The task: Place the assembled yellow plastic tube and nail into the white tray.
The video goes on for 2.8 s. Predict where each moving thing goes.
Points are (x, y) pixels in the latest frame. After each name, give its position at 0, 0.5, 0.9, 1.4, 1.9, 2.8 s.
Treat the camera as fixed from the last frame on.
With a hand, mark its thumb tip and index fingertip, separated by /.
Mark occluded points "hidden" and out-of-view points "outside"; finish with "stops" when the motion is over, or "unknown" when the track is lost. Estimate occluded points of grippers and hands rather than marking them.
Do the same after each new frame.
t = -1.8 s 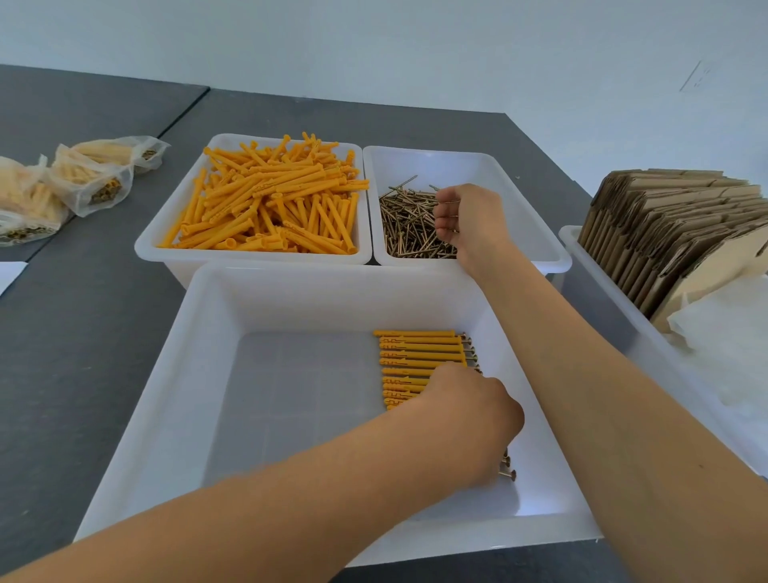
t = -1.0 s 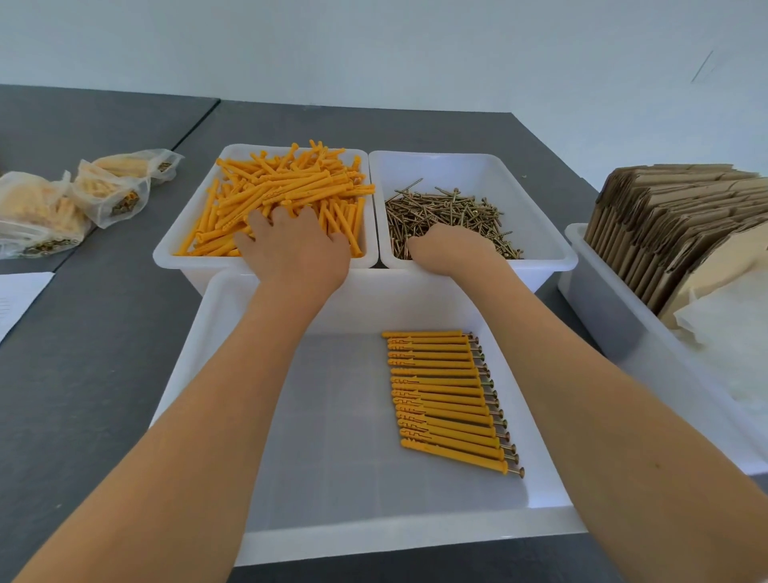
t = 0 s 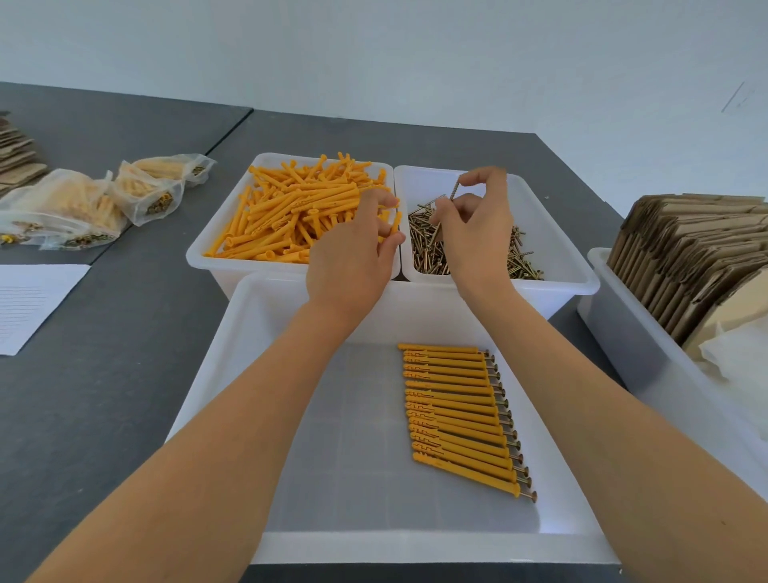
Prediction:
yellow plastic tube: (395, 221) (403, 229) (404, 232) (365, 204) (364, 210) (437, 240)
metal nail: (454, 192) (437, 191) (424, 233) (412, 208) (409, 219) (475, 238)
left hand: (398, 228)/(389, 201) (406, 225)/(406, 219) (403, 221)/(400, 223) (329, 203)/(350, 195) (326, 200)/(348, 198) (422, 227)/(409, 249)
right hand: (447, 200)/(463, 183) (442, 199)/(439, 177) (432, 226)/(414, 216) (428, 219)/(407, 209) (418, 223)/(399, 217) (487, 206)/(454, 215)

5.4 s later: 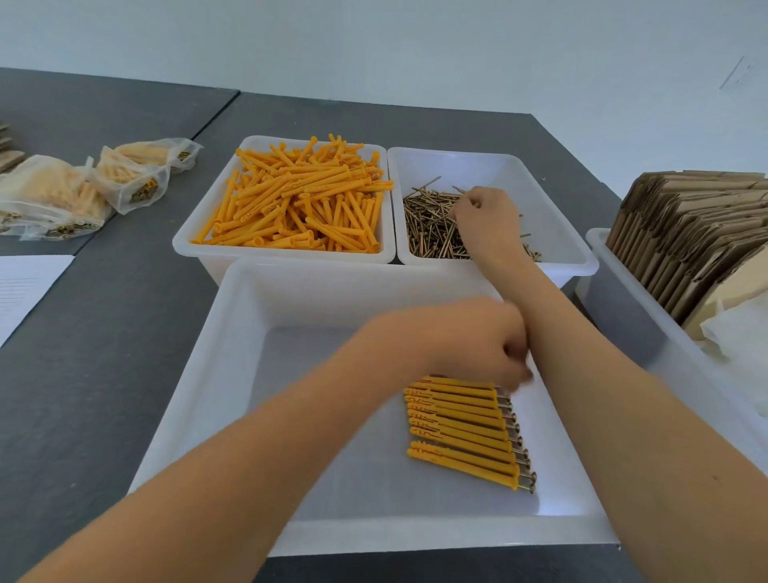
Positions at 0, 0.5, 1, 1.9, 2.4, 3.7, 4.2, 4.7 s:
yellow plastic tube: hidden hidden hidden hidden (379, 212) (476, 276) (481, 490) (468, 499)
metal nail: hidden hidden hidden (447, 202) (461, 177) (496, 273) (545, 496) (533, 502)
left hand: (516, 378)/(495, 382) (367, 229)/(354, 222) (365, 230)/(367, 223) (352, 230)/(367, 246) (375, 213)/(392, 205) (483, 261)/(474, 273) outside (517, 355)/(491, 353)
right hand: (468, 209)/(460, 223) (442, 239)/(446, 243) (446, 232)/(458, 249) (457, 189)/(445, 190) (483, 158)/(473, 161) (495, 208)/(476, 199) (489, 209)/(467, 200) (459, 208)/(456, 206)

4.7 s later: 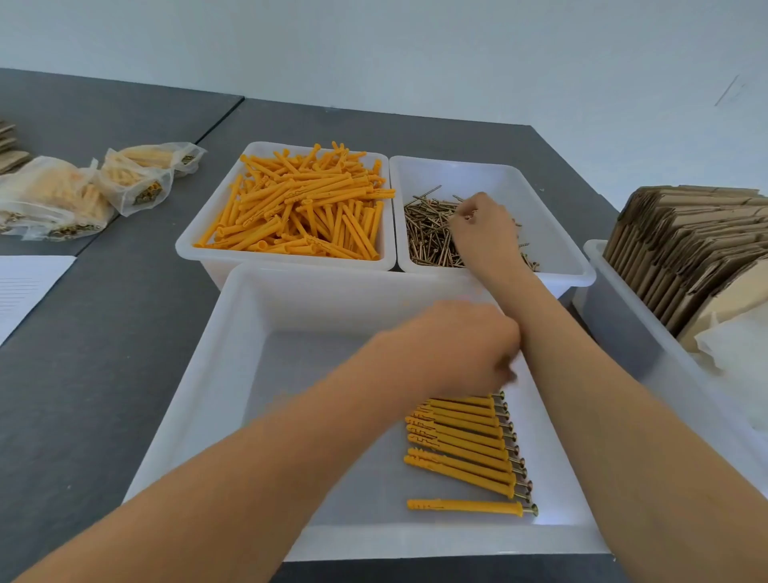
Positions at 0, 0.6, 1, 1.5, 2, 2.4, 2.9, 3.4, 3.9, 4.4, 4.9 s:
yellow plastic tube: hidden hidden hidden (387, 205) (399, 215) (401, 216) (399, 215) (447, 357) (463, 501) stops
metal nail: hidden hidden hidden (442, 206) (458, 184) (462, 177) (423, 196) (503, 330) (528, 507) stops
left hand: (515, 363)/(489, 362) (365, 230)/(356, 226) (356, 226)/(375, 235) (380, 207)/(378, 204) (394, 213)/(386, 221) (398, 216)/(393, 221) (398, 216)/(393, 220) (473, 351)/(462, 365) (501, 492)/(489, 490) (430, 231)/(432, 245) (362, 236)/(361, 232)
right hand: (459, 217)/(456, 215) (433, 246)/(438, 265) (454, 225)/(446, 237) (461, 212)/(439, 203) (451, 193)/(485, 162) (455, 187)/(490, 157) (436, 173)/(437, 177) (500, 211)/(480, 205) (489, 216)/(466, 208) (464, 222)/(456, 229) (442, 249)/(450, 266)

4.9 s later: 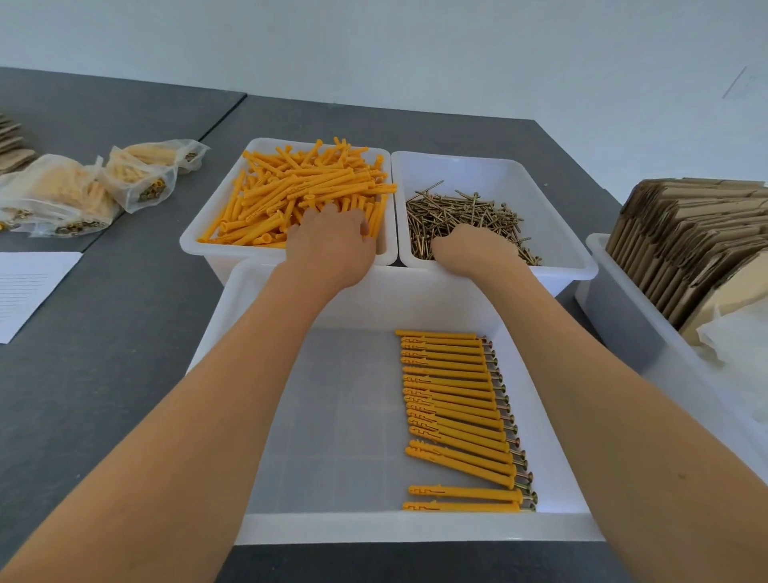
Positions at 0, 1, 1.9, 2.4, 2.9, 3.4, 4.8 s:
metal nail: hidden hidden hidden hidden (479, 180) (447, 189) (414, 205)
left hand: (364, 231)/(362, 227) (382, 202)/(387, 205) (380, 226)/(381, 224) (382, 216)/(383, 211) (381, 211)/(384, 213) (384, 211)/(388, 214) (391, 212)/(395, 213)
right hand: (444, 244)/(452, 260) (471, 227)/(468, 236) (447, 247)/(450, 263) (446, 242)/(460, 253) (492, 196)/(479, 179) (475, 170)/(448, 186) (429, 174)/(401, 203)

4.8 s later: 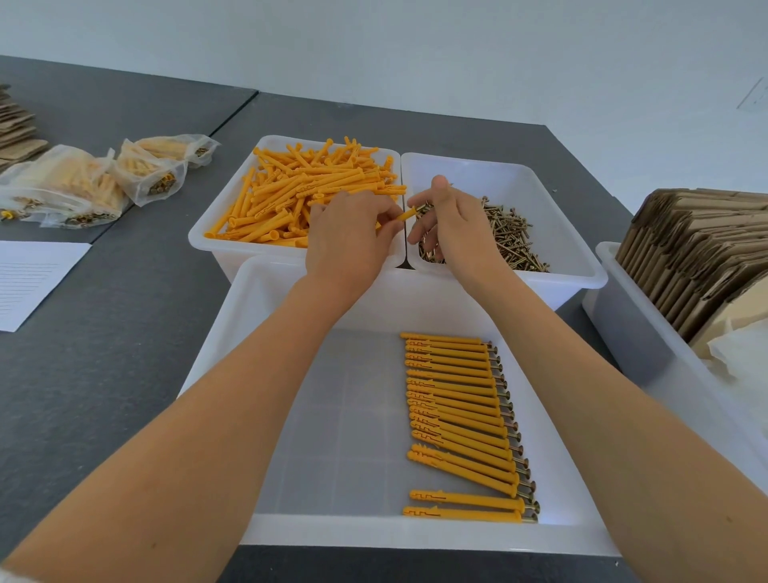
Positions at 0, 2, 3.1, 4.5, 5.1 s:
yellow plastic tube: (462, 472) (462, 472) (462, 472) (462, 472) (469, 501)
yellow plastic tube: (397, 219) (471, 514) stops
metal nail: (424, 207) (541, 514) stops
left hand: (400, 214)/(404, 215) (504, 496)/(471, 469) (458, 402)/(432, 394) (511, 448)/(483, 347) (531, 460)/(496, 361)
right hand: (441, 177)/(410, 205) (501, 206)/(473, 209) stops

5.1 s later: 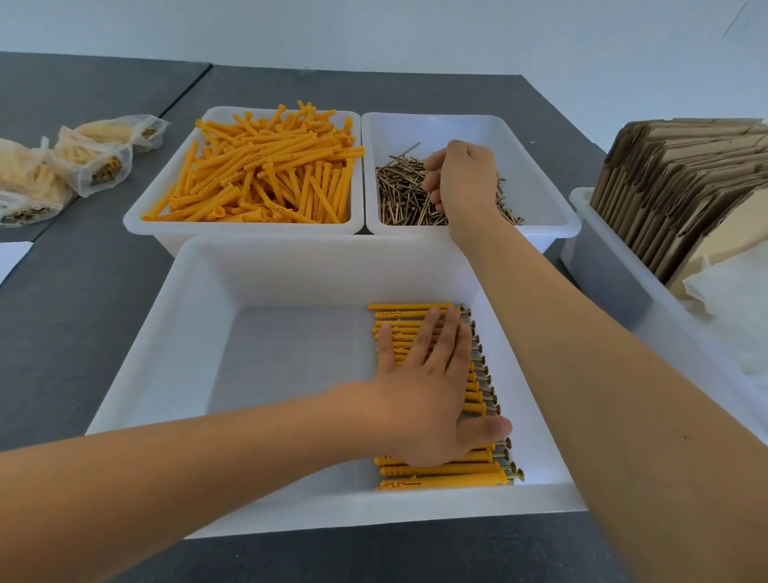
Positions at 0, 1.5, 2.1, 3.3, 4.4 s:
yellow plastic tube: (437, 469) (445, 454) (436, 441) stops
metal nail: (506, 468) (507, 454) (499, 437) stops
yellow plastic tube: (442, 480) (444, 470) (441, 453) stops
metal nail: (512, 475) (511, 470) (507, 454) (507, 454) hidden
left hand: (506, 420)/(469, 323) (464, 422)/(441, 318) (398, 474)/(466, 351) (337, 199)/(327, 188) (331, 157)/(332, 147)
right hand: (459, 153)/(428, 167) (453, 153)/(424, 167) (453, 154)/(424, 168) (384, 220)/(390, 216) (439, 142)/(421, 149)

